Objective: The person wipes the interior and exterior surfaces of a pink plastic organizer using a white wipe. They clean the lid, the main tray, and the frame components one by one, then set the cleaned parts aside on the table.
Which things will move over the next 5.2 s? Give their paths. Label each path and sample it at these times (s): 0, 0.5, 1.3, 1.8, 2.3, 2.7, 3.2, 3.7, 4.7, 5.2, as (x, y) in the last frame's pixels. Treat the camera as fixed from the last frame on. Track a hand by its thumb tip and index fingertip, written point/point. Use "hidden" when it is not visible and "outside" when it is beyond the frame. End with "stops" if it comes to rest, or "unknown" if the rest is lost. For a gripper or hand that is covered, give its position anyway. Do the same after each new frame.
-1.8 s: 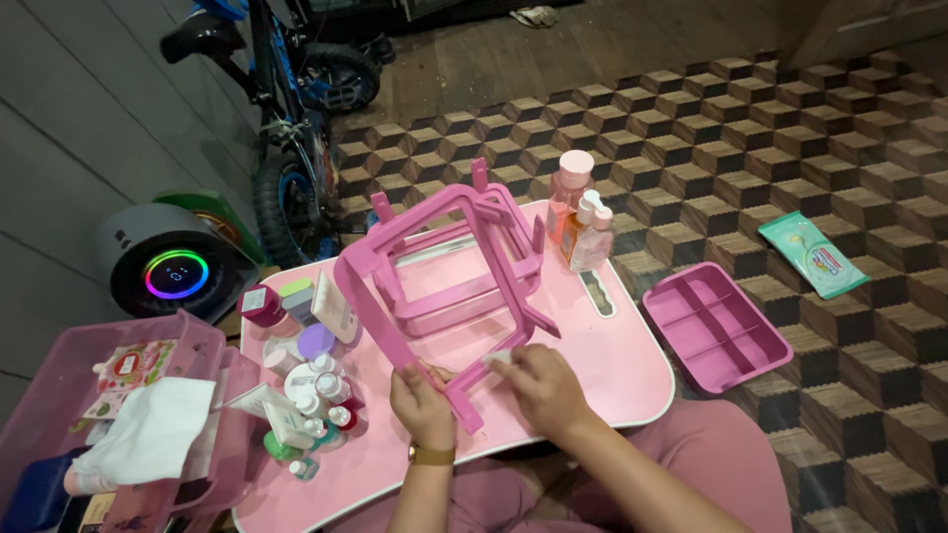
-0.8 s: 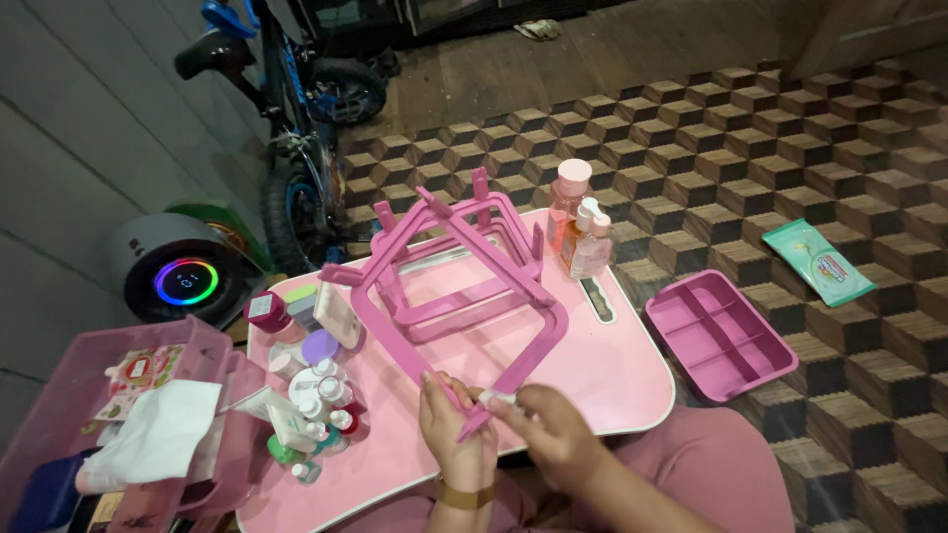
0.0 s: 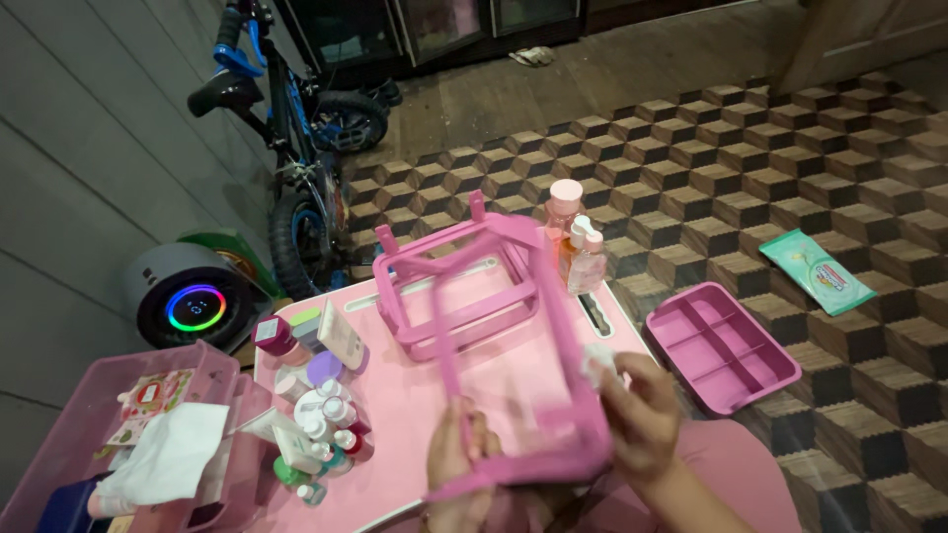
pink plastic organizer frame with legs: (515, 355) (533, 394) (461, 359) (483, 360) (497, 368) (519, 362) (500, 362) (501, 380) (503, 361) (478, 439)
crumpled white wipe: (597, 364) (575, 390) (550, 374) (555, 375) (543, 349) (501, 413) (480, 409) (575, 331) (529, 427) (479, 392)
left hand: (453, 401)/(471, 406) (476, 417)/(494, 391) (410, 404)/(405, 382) (445, 423)/(438, 391) (479, 457)/(471, 436) (493, 449)/(457, 431) (489, 451)/(457, 436) (502, 474)/(465, 483) (500, 427)/(502, 404) (440, 423)/(446, 404)
right hand: (591, 398)/(598, 371) (578, 418)/(582, 393) (575, 411)/(546, 376) (579, 395)/(556, 362) (551, 390)/(526, 352) (524, 443)/(493, 417) (516, 453)/(494, 420) (597, 338)/(590, 300) (560, 428)/(540, 415) (524, 398)/(516, 371)

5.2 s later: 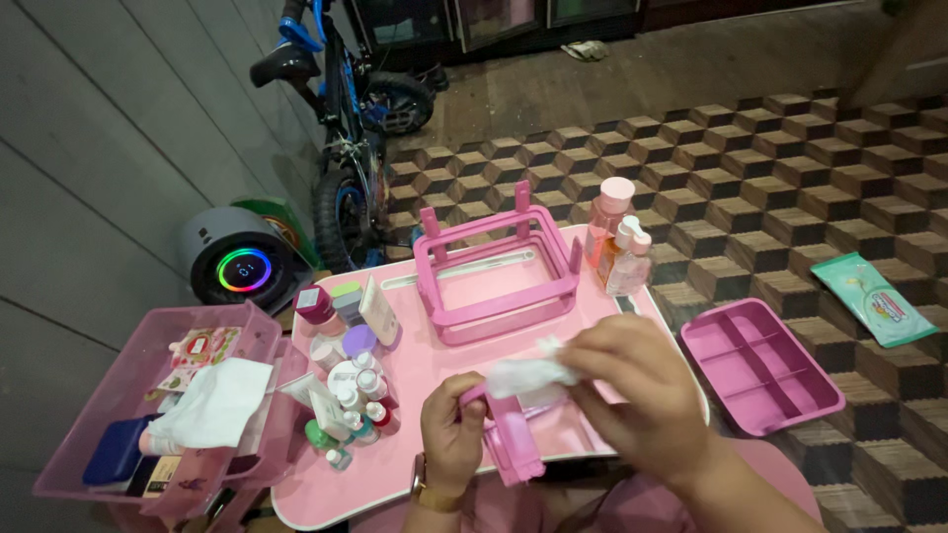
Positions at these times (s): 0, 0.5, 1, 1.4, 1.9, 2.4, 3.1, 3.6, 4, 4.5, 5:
pink plastic organizer frame with legs: (515, 422) (558, 390) (537, 387) (529, 380) (536, 370) (524, 337) (519, 323) (512, 314) (544, 349) (573, 317) (577, 315)
crumpled white wipe: (529, 373) (477, 439) (590, 300) (559, 316) (611, 346) (669, 249) (574, 298) (615, 301) (611, 308) (510, 323) (544, 304)
left hand: (481, 401)/(486, 385) (489, 411)/(485, 391) (485, 392)/(484, 384) (482, 386)/(483, 379) (473, 363)/(473, 357) (464, 327)/(462, 320) (464, 308)/(465, 303) (449, 328)/(449, 293) (482, 359)/(474, 313) (526, 356)/(510, 322) (524, 352)/(513, 320)
right hand: (572, 385)/(570, 356) (524, 477)/(493, 440) (622, 343)/(604, 299) (575, 371)/(547, 328) (612, 352)/(597, 332) (667, 283)/(666, 259) (581, 306)/(579, 289) (618, 304)/(613, 284) (622, 307)/(610, 289) (544, 356)/(522, 330) (572, 336)/(550, 300)

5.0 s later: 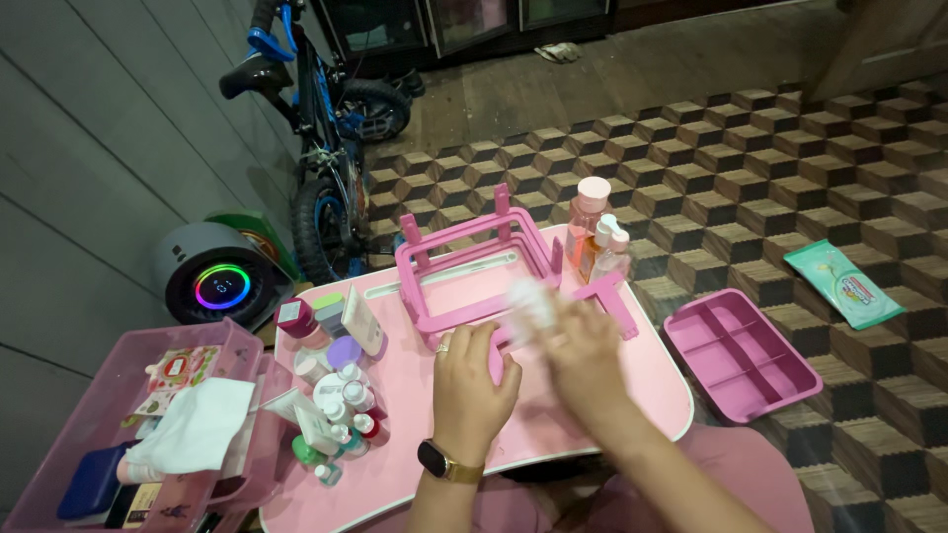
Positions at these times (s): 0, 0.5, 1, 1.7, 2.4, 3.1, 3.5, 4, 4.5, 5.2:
pink plastic organizer frame with legs: (560, 318) (551, 326) (550, 324) (546, 314) (548, 315) (543, 313) (548, 313) (544, 316) (557, 332) (541, 335)
crumpled white wipe: (527, 308) (614, 294) (618, 326) (576, 311) (625, 368) (554, 382) (483, 341) (497, 363) (601, 290) (555, 376)
left hand: (509, 358)/(496, 326) (504, 358)/(494, 322) (503, 357)/(496, 318) (523, 395)/(467, 308) (528, 395)/(468, 307) (527, 395)/(465, 307) (522, 402)/(461, 311) (521, 404)/(457, 308) (535, 413)/(499, 356) (528, 422)/(504, 387)
right hand: (556, 339)/(532, 304) (628, 301)/(608, 269) (648, 357)/(618, 320) (524, 366)/(494, 337) (622, 359)/(652, 310) (569, 384)/(565, 358) (487, 352)/(479, 335) (521, 410)/(490, 373) (626, 324)/(606, 300) (584, 413)/(556, 385)

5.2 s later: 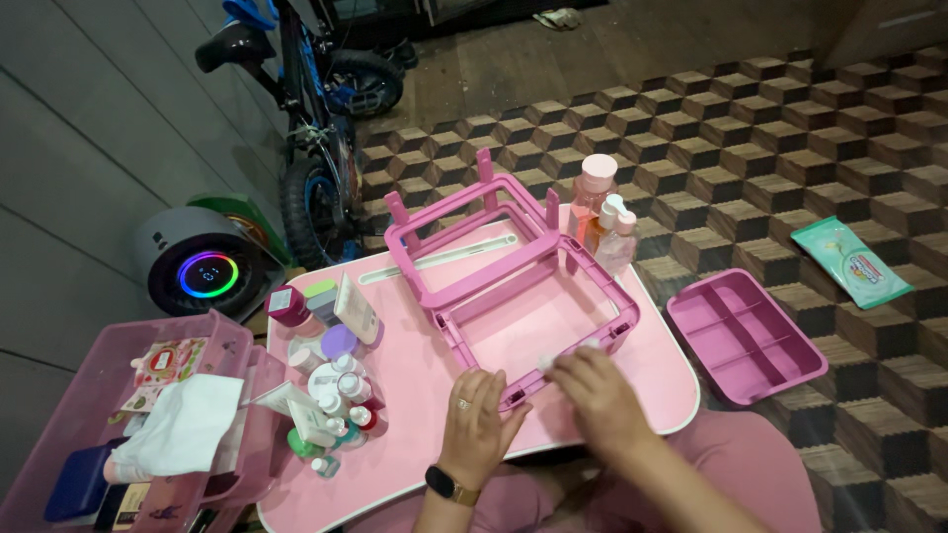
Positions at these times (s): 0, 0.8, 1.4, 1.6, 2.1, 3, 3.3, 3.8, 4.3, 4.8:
pink plastic organizer frame with legs: (536, 318) (534, 321) (528, 322) (531, 322) (514, 351) (508, 362) (509, 359) (506, 366) (502, 385) (507, 406)
crumpled white wipe: (551, 360) (576, 352) (599, 322) (559, 353) (595, 357) (563, 311) (596, 363) (570, 329) (544, 302) (559, 278)
stacked pink organizer frames: (471, 244) (471, 244) (471, 244) (471, 244) (471, 244) (471, 244) (471, 244) (471, 244) (472, 277) (480, 259)
left hand: (525, 407)/(500, 372) (529, 406)/(505, 369) (527, 405)/(510, 368) (526, 404)/(507, 369) (509, 422)/(491, 395) (577, 417)/(570, 391) (575, 414)/(572, 388) (572, 426)/(568, 402) (564, 447)/(560, 423) (543, 496)/(536, 468)
right hand: (581, 396)/(553, 369) (585, 364)/(568, 355) (607, 338)/(600, 325) (584, 362)/(568, 348) (618, 370)/(604, 354) (575, 311)/(567, 305) (611, 381)/(598, 377) (585, 330)/(579, 327) (561, 302)/(533, 279) (570, 272)/(552, 251)

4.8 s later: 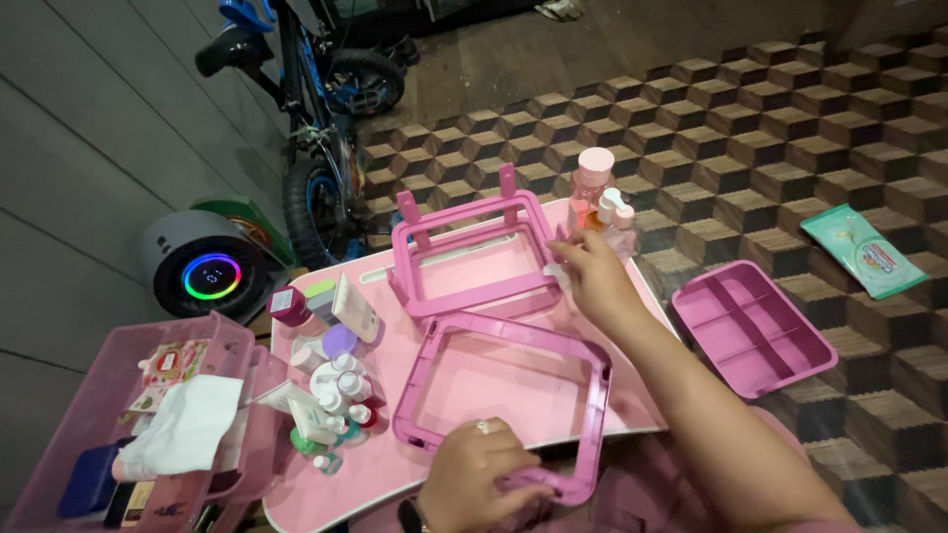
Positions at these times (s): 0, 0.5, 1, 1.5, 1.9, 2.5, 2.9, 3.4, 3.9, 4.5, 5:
pink plastic organizer frame with legs: (504, 403) (497, 417) (514, 418) (517, 330) (492, 310) (476, 303) (475, 320) (476, 321) (476, 326) stops
crumpled white wipe: (557, 274) (573, 345) (591, 425) (560, 389) (526, 370) (510, 362) (557, 381) (499, 391) (510, 379) (535, 302) (545, 279)
left hand: (540, 492)/(532, 464) (435, 404)/(406, 372) (433, 410)/(399, 377) (443, 443)/(409, 392) (470, 404)/(441, 380) (455, 382)/(439, 364) (485, 385)/(460, 357) (501, 402)/(473, 362) (499, 400)/(478, 370) (497, 404)/(478, 375) (493, 406)/(477, 380)
right hand: (568, 267)/(550, 247) (539, 338)/(532, 327) (577, 375)/(565, 382) (592, 344)/(577, 341) (556, 333)/(545, 325) (526, 323)/(519, 312) (557, 353)/(553, 339) (534, 413)/(510, 404) (541, 409)/(515, 394) (554, 332)/(536, 314) (564, 307)/(541, 285)

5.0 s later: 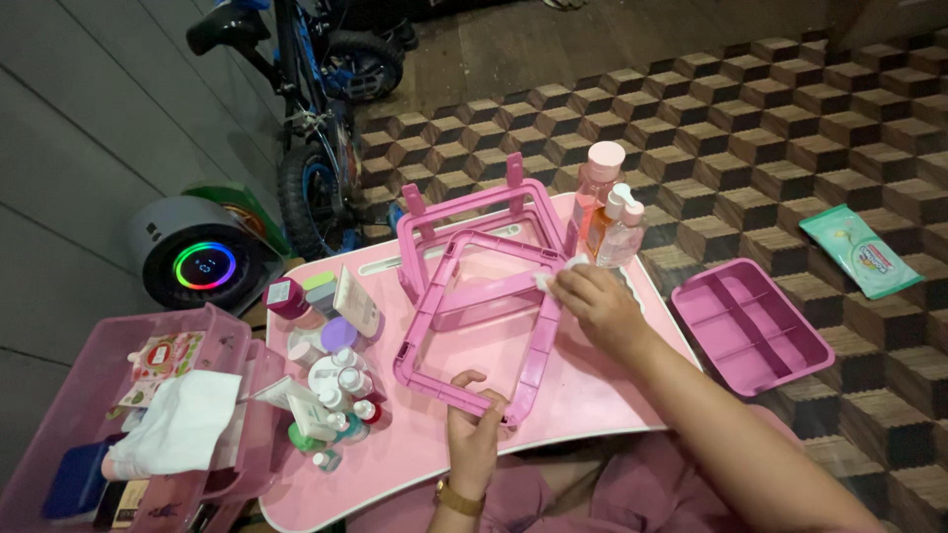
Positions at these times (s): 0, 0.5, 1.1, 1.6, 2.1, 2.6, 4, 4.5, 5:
pink plastic organizer frame with legs: (480, 326) (482, 325) (478, 328) (481, 336) (487, 337) (492, 332) (496, 329) (586, 382) (549, 383)
crumpled white wipe: (555, 274) (540, 300) (544, 265) (500, 257) (439, 283) (432, 308) (564, 316) (652, 329) (649, 324)
left hand: (500, 402)/(482, 376) (500, 402)/(481, 376) (499, 405)/(482, 383) (505, 407)/(487, 388) (506, 410)/(488, 388) (504, 407)/(487, 381) (514, 418)/(505, 399) (504, 437)/(516, 420) (473, 428)/(493, 401)
right hand: (574, 302)/(552, 280) (565, 328)/(547, 308) (561, 284)/(547, 268) (514, 256)/(495, 245) (442, 281)/(428, 272) (435, 305)/(425, 299) (604, 345)/(576, 321) (680, 325)/(665, 320) (671, 339)/(665, 314)

